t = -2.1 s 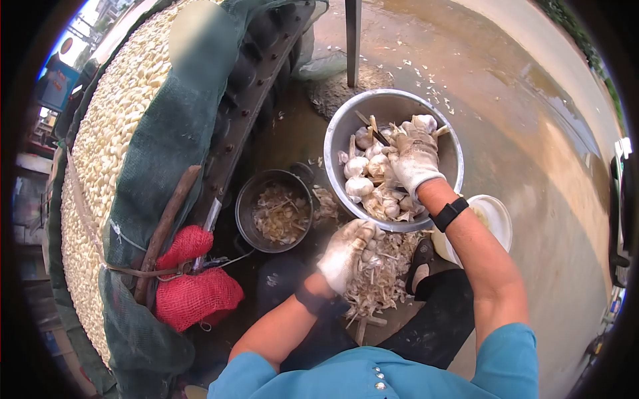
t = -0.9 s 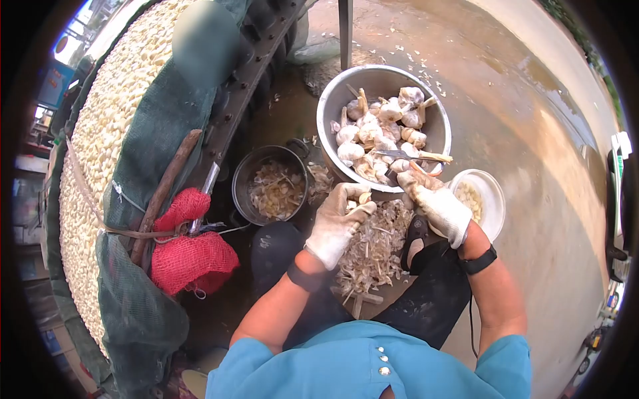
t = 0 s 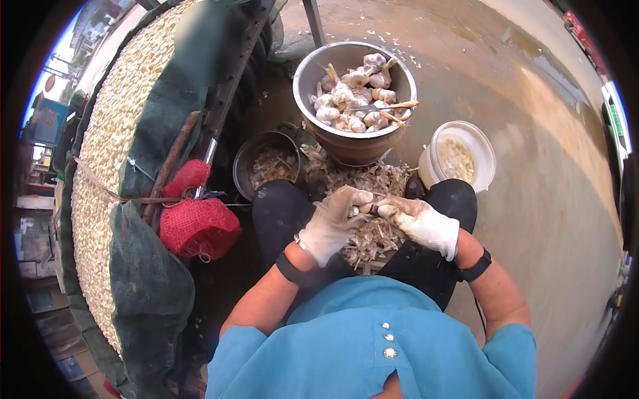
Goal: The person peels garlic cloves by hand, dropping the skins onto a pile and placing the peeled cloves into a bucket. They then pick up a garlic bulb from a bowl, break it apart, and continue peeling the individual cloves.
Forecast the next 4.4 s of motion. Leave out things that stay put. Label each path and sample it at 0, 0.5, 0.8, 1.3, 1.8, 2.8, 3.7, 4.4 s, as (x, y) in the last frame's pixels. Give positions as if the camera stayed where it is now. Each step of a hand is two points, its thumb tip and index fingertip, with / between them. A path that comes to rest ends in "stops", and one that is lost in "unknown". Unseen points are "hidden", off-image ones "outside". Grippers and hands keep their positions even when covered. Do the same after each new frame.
small dark-handled knife: (373, 208) (375, 231) hidden hidden hidden hidden (401, 231) (451, 188)
handful of garlic cloves: (359, 209) (357, 207) (360, 218) (366, 228) (363, 223) (369, 241) (365, 230) (377, 236)
left hand: (365, 216)/(367, 200) (359, 217)/(366, 197) (364, 222)/(368, 208) (374, 230)/(375, 222) (367, 222)/(371, 213) (372, 236)/(380, 231) (356, 208)/(377, 226) (376, 214)/(392, 224)
right hand: (385, 212)/(376, 211) (386, 236)/(377, 231) (388, 224)/(383, 220) (393, 232)/(386, 231) (383, 258)/(376, 253) (389, 244)/(382, 243) (383, 238)/(391, 233) (433, 192)/(443, 183)

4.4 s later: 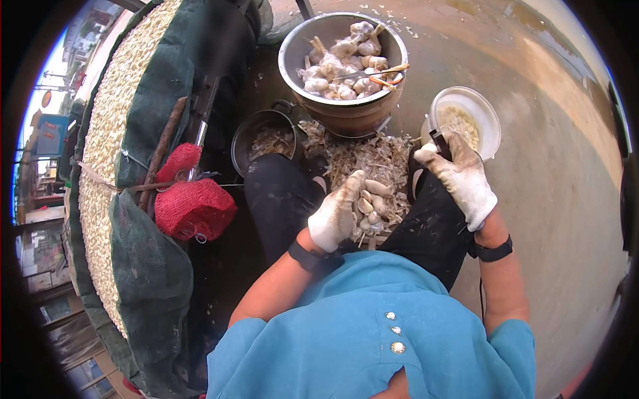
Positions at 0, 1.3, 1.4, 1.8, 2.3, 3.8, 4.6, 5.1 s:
small dark-handled knife: (439, 143) hidden hidden (390, 181) hidden hidden hidden hidden
handful of garlic cloves: (366, 203) (371, 207) (371, 207) (360, 204) (359, 205) (360, 198) (359, 219) (361, 220)
left hand: (362, 179)/(384, 191) (364, 189)/(381, 183) (367, 191)/(380, 180) (358, 189)/(369, 192) (352, 185)/(367, 198) (363, 193)/(367, 193) (364, 206)/(373, 206) (365, 209)/(372, 208)
right hand: (425, 153)/(436, 143) (385, 187)/(384, 199) (386, 187)/(383, 200) (387, 187)/(382, 189) (379, 204)/(377, 207) (388, 202)/(382, 199) (379, 208)/(375, 222) (379, 211)/(381, 224)

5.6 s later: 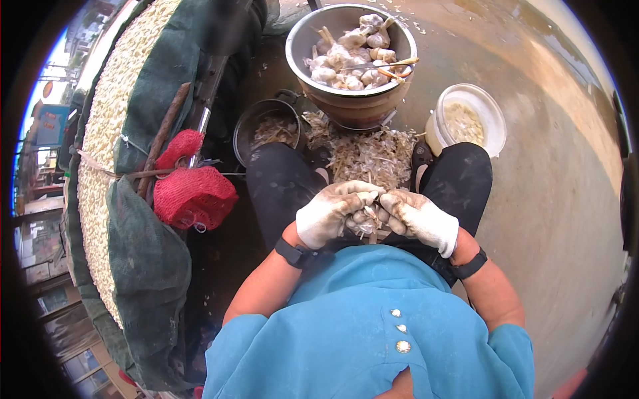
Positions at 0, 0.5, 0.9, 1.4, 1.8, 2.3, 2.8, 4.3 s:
small dark-handled knife: hidden hidden hidden hidden hidden (395, 187) (420, 171) (398, 177)
handful of garlic cloves: (366, 209) (368, 209) (371, 202) (372, 208) (369, 204) (378, 206) (375, 195) (370, 184)
left hand: (365, 197)/(378, 196) (370, 194)/(382, 193) (375, 201)/(384, 192) (372, 211)/(386, 196) (374, 198)/(386, 193) (386, 207)/(388, 176) (383, 190)/(391, 176) (369, 172)/(380, 167)
right hand: (387, 197)/(379, 213) (383, 200)/(377, 201) (390, 201)/(389, 204) (387, 204)/(392, 217) (384, 211)/(382, 220) (382, 193)/(385, 192) (419, 179)/(419, 164) (387, 186)/(392, 175)

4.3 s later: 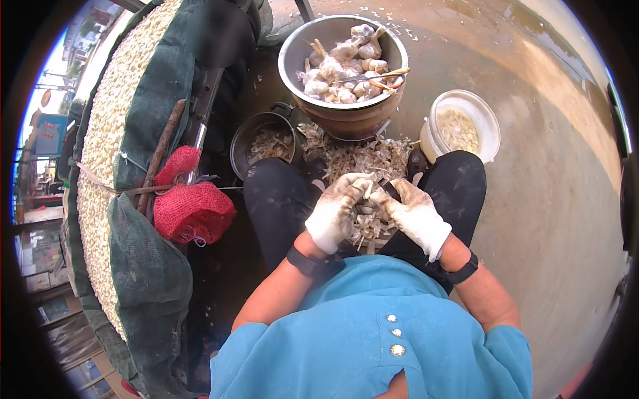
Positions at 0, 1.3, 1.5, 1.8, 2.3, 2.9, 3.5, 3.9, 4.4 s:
small dark-handled knife: (390, 190) hidden hidden hidden (375, 227) (381, 212) (387, 205) (389, 192) (439, 156)
handful of garlic cloves: (363, 198) (362, 214) (365, 210) (358, 218) (359, 214) (365, 217) (370, 209) (371, 209) (423, 157)
left hand: (362, 187)/(372, 180) (357, 198)/(370, 200) (356, 194)/(367, 195) (359, 199)/(371, 206) (359, 203)/(367, 202) (360, 207)/(365, 209) (368, 195)/(370, 197) (363, 190)/(364, 193) (367, 208)/(371, 200)
right hand: (379, 199)/(385, 187) (380, 212)/(373, 216) (373, 225)/(365, 224) (364, 235)/(358, 231) (362, 239)/(369, 228) (366, 226)/(370, 216) (369, 216)/(376, 211) (379, 207)/(374, 204) (426, 168)/(424, 159)

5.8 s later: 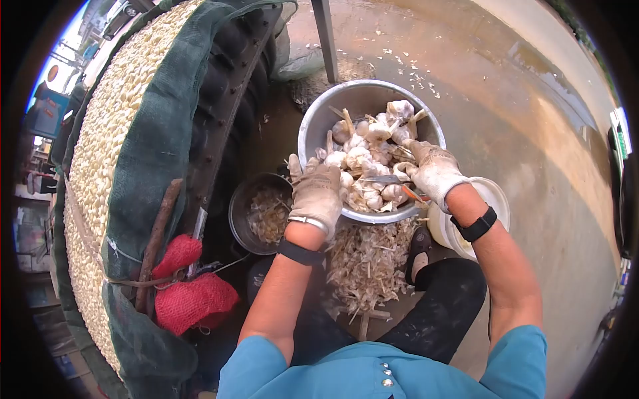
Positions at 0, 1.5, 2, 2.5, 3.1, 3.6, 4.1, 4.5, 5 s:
orange-handled knife: (399, 185) (399, 313) (398, 342) hidden hidden hidden hidden hidden hidden
white garlic bulb: (339, 181) (360, 297) (350, 337) (354, 348) (361, 349) (363, 342) (370, 356) (373, 358) (372, 346)
left hand: (342, 187)/(335, 176) (343, 286)/(369, 268) (337, 321)/(362, 307) (341, 325)/(365, 321) (360, 332)/(370, 322) (361, 326)/(370, 314) (378, 346)/(381, 335) (393, 355)/(381, 340) (371, 323)/(385, 329)
right hand: (404, 165)/(407, 148) (403, 282)/(390, 290) (383, 329)/(375, 326) (378, 338)/(375, 333) (381, 347)/(380, 343) (388, 349)/(383, 342) (381, 355)/(379, 343) (379, 355)/(375, 341) (379, 349)/(380, 347)

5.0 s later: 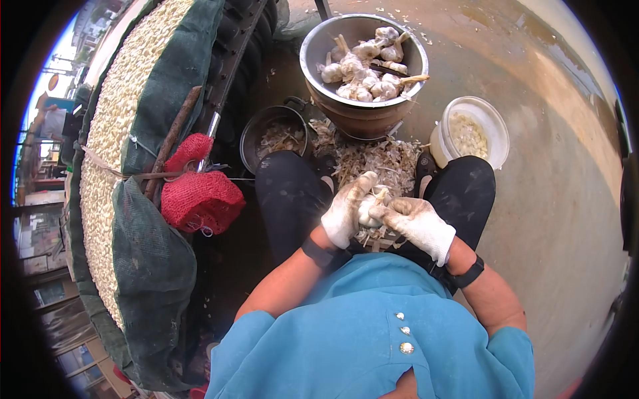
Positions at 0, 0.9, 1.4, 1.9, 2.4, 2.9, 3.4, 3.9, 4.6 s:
orange-handled knife: hidden hidden (401, 252) (388, 248) (398, 239) (358, 163) hidden hidden (406, 244)
white garlic bulb: (371, 209) (362, 193) (371, 196) (362, 189) (346, 181) (334, 172) (314, 166) (333, 175) (355, 185)
left hand: (365, 175)/(382, 189) (348, 164)/(368, 174) (355, 169)/(377, 181) (345, 167)/(367, 174) (352, 179)/(358, 167) (333, 183)/(339, 165) (292, 142)/(316, 146) (308, 149)/(337, 156) (342, 167)/(360, 174)
right hand: (380, 217)/(382, 222) (379, 215)/(387, 216) (381, 195)/(380, 204) (375, 191)/(368, 194) (385, 181)/(375, 185) (310, 104)/(316, 112) (331, 164)/(335, 173) (353, 181)/(357, 187) (366, 202)/(358, 206)

